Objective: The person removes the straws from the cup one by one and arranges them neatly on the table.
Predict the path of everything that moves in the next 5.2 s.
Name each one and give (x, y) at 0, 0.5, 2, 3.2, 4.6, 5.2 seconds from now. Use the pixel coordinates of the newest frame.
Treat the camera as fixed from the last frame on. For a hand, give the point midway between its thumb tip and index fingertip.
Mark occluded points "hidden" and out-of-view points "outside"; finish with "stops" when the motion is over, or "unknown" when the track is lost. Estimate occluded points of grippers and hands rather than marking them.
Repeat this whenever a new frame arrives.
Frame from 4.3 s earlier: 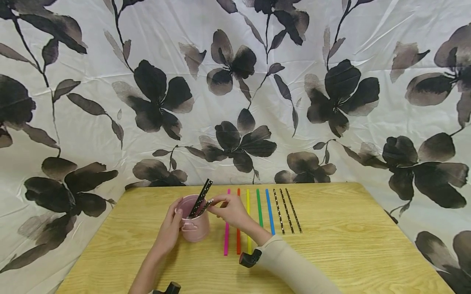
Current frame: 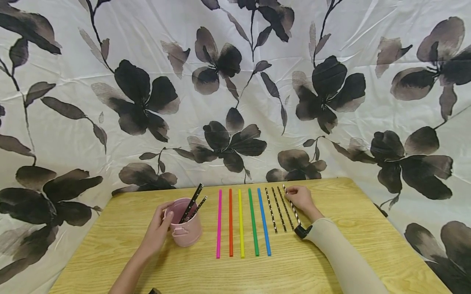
black straw with gold pattern: hidden hidden (195, 210) (195, 210) (238, 173) (290, 172)
right hand: (278, 192) (278, 192) (273, 185) (199, 201) (242, 163) (289, 151)

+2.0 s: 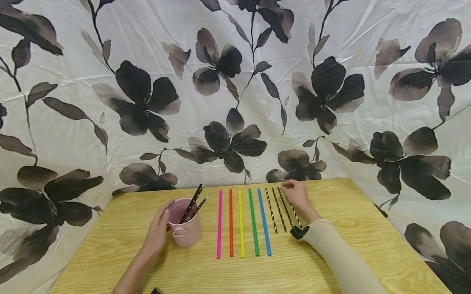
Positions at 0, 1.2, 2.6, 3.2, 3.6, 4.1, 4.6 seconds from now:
black straw with gold pattern: (196, 210) (196, 210) (238, 173) (290, 172) (296, 182) (302, 194) (303, 204)
right hand: (273, 186) (199, 201) (242, 163) (289, 150) (292, 157) (289, 174) (288, 185)

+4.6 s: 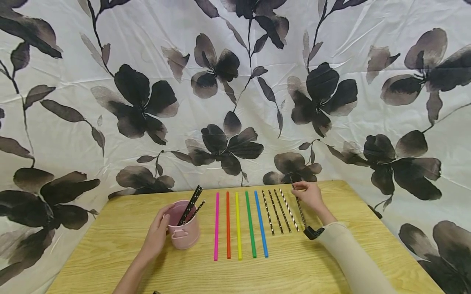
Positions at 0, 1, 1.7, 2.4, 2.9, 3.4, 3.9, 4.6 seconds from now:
right hand: (284, 187) (283, 194) (282, 195) (282, 195) (282, 196) (285, 191) (270, 176) (214, 203)

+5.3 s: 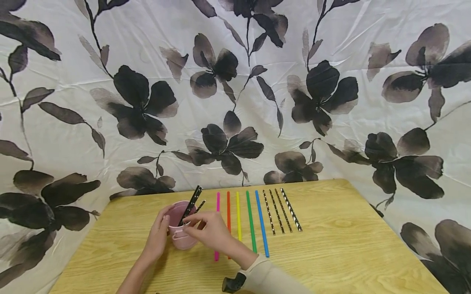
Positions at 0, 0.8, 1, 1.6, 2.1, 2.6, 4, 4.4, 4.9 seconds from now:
black speckled straw: (196, 212) (196, 212) (198, 208) (199, 208) (258, 216) (281, 249) (283, 272) stops
right hand: (178, 224) (166, 226) (165, 224) (197, 204) (250, 191) (266, 212) (269, 242) stops

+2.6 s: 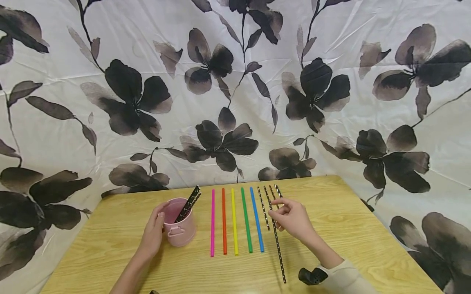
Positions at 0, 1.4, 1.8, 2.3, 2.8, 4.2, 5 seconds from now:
black speckled straw: (277, 243) (279, 265) stops
right hand: (262, 207) (264, 237) (263, 239) (263, 238) (263, 238) (193, 200) (185, 201)

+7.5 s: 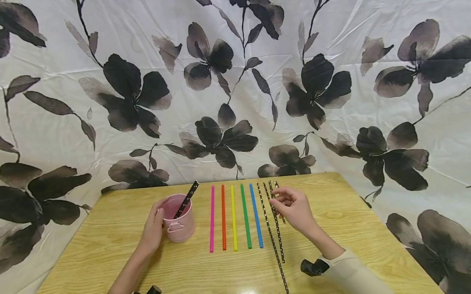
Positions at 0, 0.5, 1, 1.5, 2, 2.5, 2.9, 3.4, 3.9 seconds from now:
black speckled straw: (277, 222) (286, 244) (289, 259) (291, 262) (291, 262) (291, 262) (291, 263) (289, 259) (289, 259)
right hand: (264, 197) (270, 217) (272, 230) (272, 236) (273, 237) (273, 236) (272, 236) (274, 230) (249, 210)

